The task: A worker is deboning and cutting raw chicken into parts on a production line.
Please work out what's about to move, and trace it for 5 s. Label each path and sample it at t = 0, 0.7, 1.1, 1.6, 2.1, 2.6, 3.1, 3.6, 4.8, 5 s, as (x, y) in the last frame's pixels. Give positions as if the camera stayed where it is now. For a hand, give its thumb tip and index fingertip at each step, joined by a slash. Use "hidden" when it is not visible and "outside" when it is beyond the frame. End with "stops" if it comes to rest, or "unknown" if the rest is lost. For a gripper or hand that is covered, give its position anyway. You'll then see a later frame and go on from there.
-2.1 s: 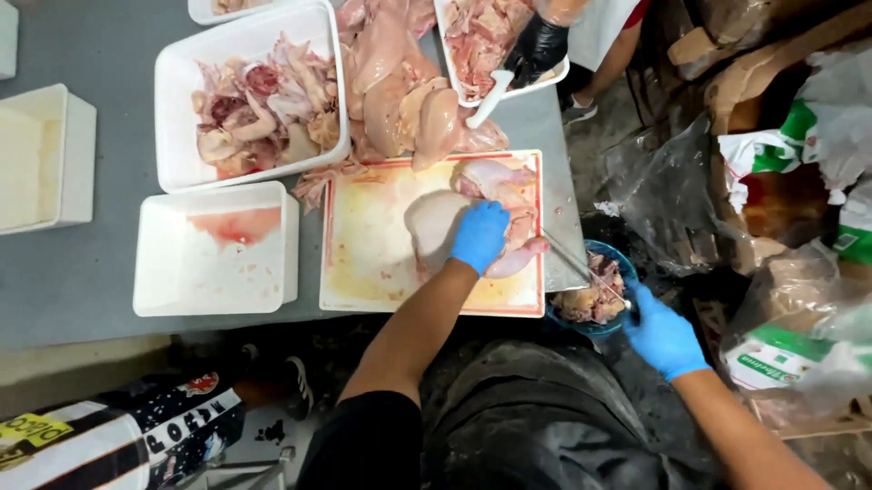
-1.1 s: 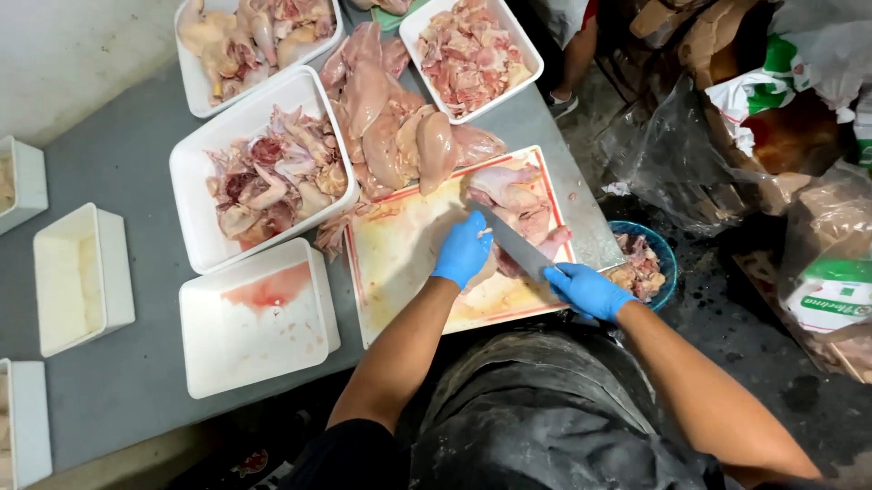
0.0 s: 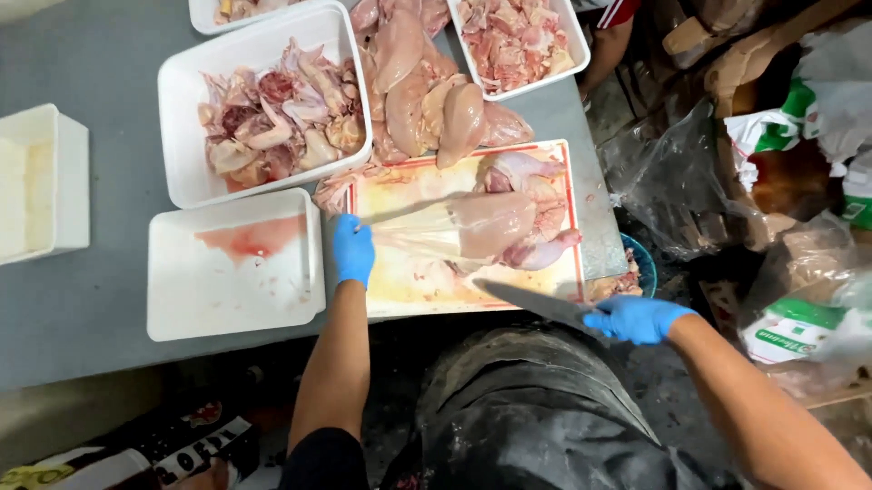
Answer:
large black-handled knife: (548, 306) (572, 285) (547, 302) (505, 281) (552, 322) (577, 283) (547, 240) (634, 153) (482, 307) (465, 266)
strip of chicken skin: (409, 231) (466, 210) (468, 218) (458, 217) (451, 222) (458, 221) (456, 248) (438, 240) (414, 242) (411, 241)
left hand: (370, 231)/(365, 230) (481, 242)/(467, 230) (481, 263)/(476, 251) (464, 273)/(465, 266) (469, 186)/(456, 192) (468, 195)/(470, 197) (484, 216)/(475, 222) (441, 230)/(427, 230) (404, 240)/(400, 245) (404, 245)/(398, 252)
right hand: (583, 310)/(603, 329) (592, 320)/(612, 317) (577, 335)/(594, 335) (525, 307)/(538, 305) (567, 366)/(576, 373) (596, 335)/(607, 328) (581, 273)/(589, 253) (637, 218)/(660, 207) (498, 333)/(511, 348) (477, 306)/(495, 322)

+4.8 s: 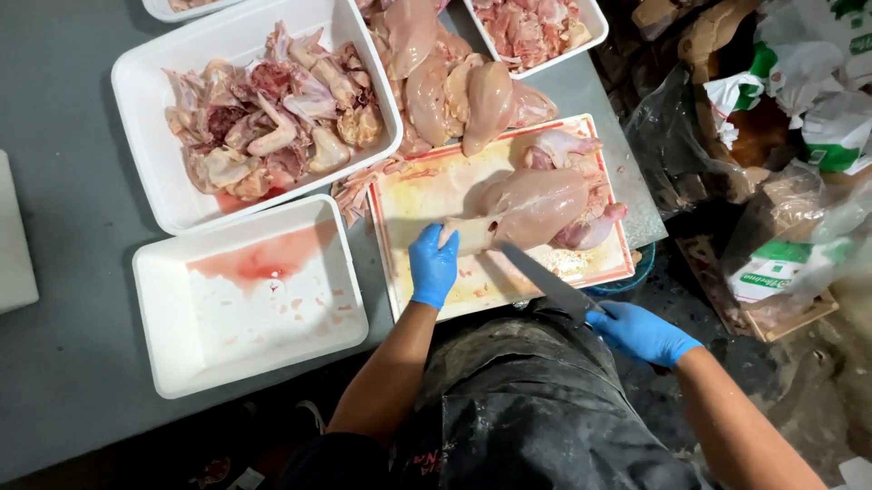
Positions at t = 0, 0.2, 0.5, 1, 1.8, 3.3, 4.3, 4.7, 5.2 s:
large black-handled knife: (556, 289) (530, 249) (552, 288) (543, 304) (591, 302) (774, 207) (511, 203) (548, 236) (528, 224)
whole raw chicken: (548, 200) (549, 197) (542, 201) (540, 199) (579, 183) (513, 218) stops
strip of chicken skin: (466, 233) (467, 232) (447, 240) (433, 242) (407, 242) hidden hidden hidden hidden
left hand: (455, 233)/(451, 238) (459, 237)/(454, 246) (433, 245)/(429, 255) (419, 251)/(415, 262) (421, 236)/(417, 258) (531, 261)/(525, 272) (490, 237)/(501, 218) (492, 240)/(502, 223) (506, 239)/(502, 233)
right hand: (583, 311)/(594, 324) (555, 288)/(571, 302) (576, 313)/(592, 328) (563, 334)/(581, 343) (634, 333)/(648, 348) (800, 262)/(807, 279) (549, 237)/(562, 239) (599, 285)/(609, 279) (563, 255)/(570, 258)

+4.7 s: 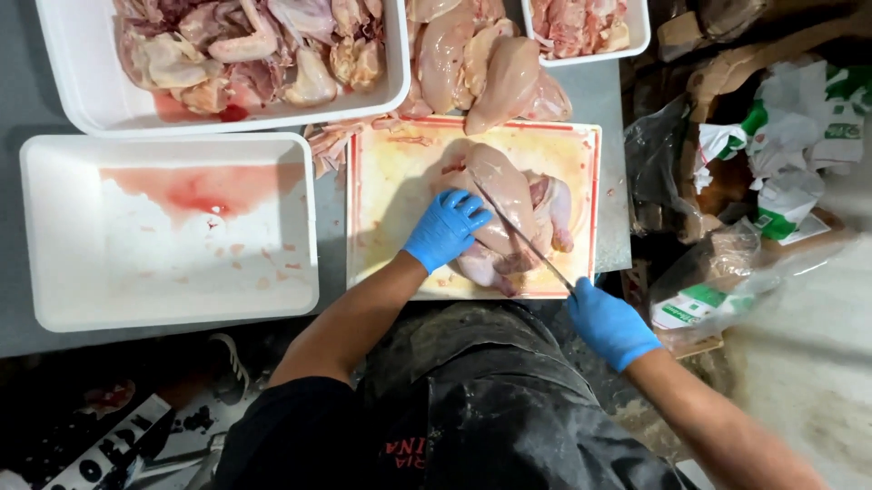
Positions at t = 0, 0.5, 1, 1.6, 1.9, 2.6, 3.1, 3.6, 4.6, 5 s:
large black-handled knife: (529, 245) (512, 226) (526, 242) (534, 262) (528, 263) (540, 293) (509, 234) (510, 238) (545, 258) (539, 265)
left hand: (470, 232)/(485, 217) (484, 234)/(482, 228) (473, 224)/(482, 219) (467, 229)/(480, 236) (468, 228)/(479, 235) (474, 247)/(460, 239) (476, 211)/(447, 180) (467, 209)/(440, 182) (464, 212)/(441, 176) (463, 215)/(439, 179)
right hand: (566, 308)/(575, 304) (538, 268)/(543, 272) (565, 288)/(569, 292) (573, 317)/(587, 320) (558, 310)/(571, 316) (557, 335)/(573, 333) (530, 271)/(547, 276) (530, 265)/(556, 275) (581, 282)/(599, 299) (571, 305)/(580, 319)

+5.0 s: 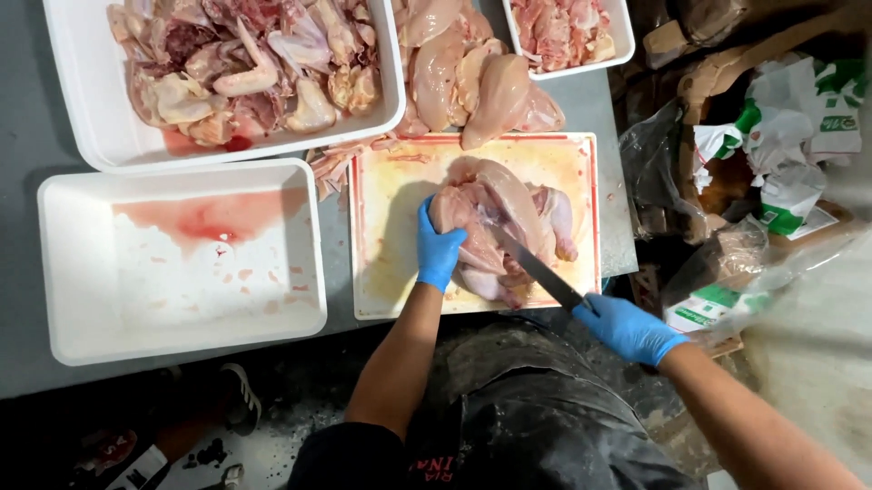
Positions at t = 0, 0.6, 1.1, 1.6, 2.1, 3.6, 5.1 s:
large black-handled knife: (542, 274) (554, 313) (533, 288) (544, 307) (517, 284) (456, 255) (595, 268)
whole raw chicken: (504, 227) (504, 228) (511, 232) (513, 233) (505, 239) (519, 233) (478, 207)
chicken breast fillet: (458, 223) (454, 219) (455, 224) (458, 221) (415, 225) (404, 255) (480, 59)
left hand: (465, 230)/(439, 196) (461, 219)/(423, 199) (465, 241)/(436, 209) (460, 238)/(440, 204) (408, 227)/(396, 204) (420, 273)/(425, 239) (466, 209)/(432, 212)
right hand: (576, 311)/(587, 325) (584, 347)/(598, 354) (559, 317)/(570, 325) (569, 334)/(582, 348) (548, 305)/(561, 317) (473, 301)/(481, 307) (621, 308)/(612, 298)

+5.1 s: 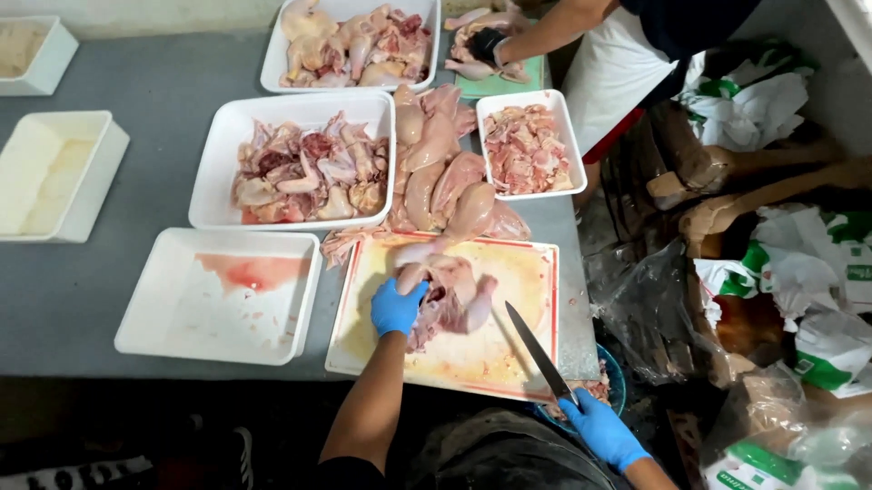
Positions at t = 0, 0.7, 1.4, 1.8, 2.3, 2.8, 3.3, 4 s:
large black-handled knife: (541, 358) (492, 338) (473, 335) (480, 358) (478, 382) (452, 288) (486, 383) (482, 364)
left hand: (425, 285)/(402, 286) (458, 303)/(433, 280) (451, 304)/(439, 283) (450, 304)/(440, 284) (454, 304)/(427, 279) (449, 319)/(430, 281) (448, 323)/(437, 292) (446, 321)/(438, 294)
right hand: (560, 401)/(561, 394) (512, 384)/(522, 382) (481, 385)/(492, 389) (485, 422)/(494, 430) (481, 443)/(489, 453) (458, 328)/(471, 334) (491, 427)/(503, 435) (492, 417)/(504, 419)

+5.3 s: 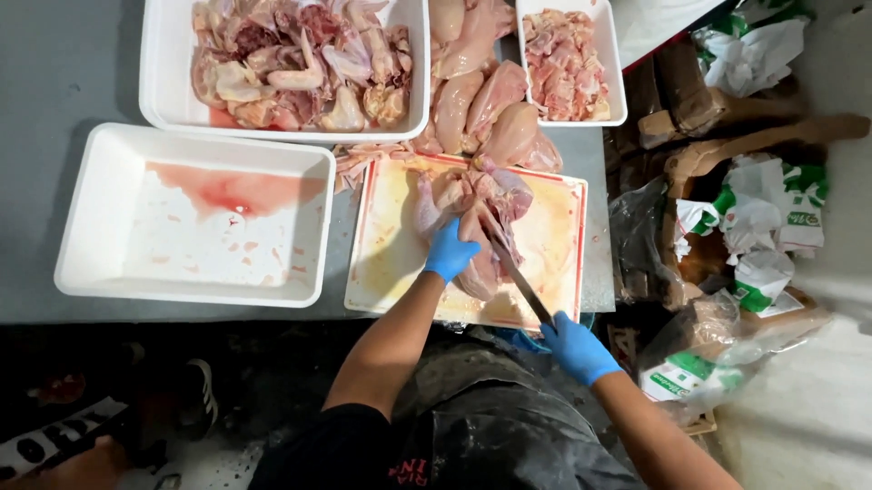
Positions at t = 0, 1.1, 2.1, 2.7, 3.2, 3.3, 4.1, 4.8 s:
large black-handled knife: (519, 279) (506, 213) (537, 280) (513, 270) (517, 282) (501, 271) (513, 282) (490, 276)
left hand: (476, 244)/(469, 223) (478, 248)/(464, 232) (470, 256)/(464, 239) (467, 263)/(464, 246) (457, 268)/(454, 247) (456, 268)/(454, 247) (439, 279)/(443, 243) (429, 269)/(432, 241)
right hand: (539, 325)/(551, 328) (530, 266)/(536, 273) (562, 309)/(567, 305) (545, 312)/(552, 310) (551, 320)/(557, 317) (539, 310)/(545, 307) (548, 311)/(552, 310) (499, 281)/(504, 304)

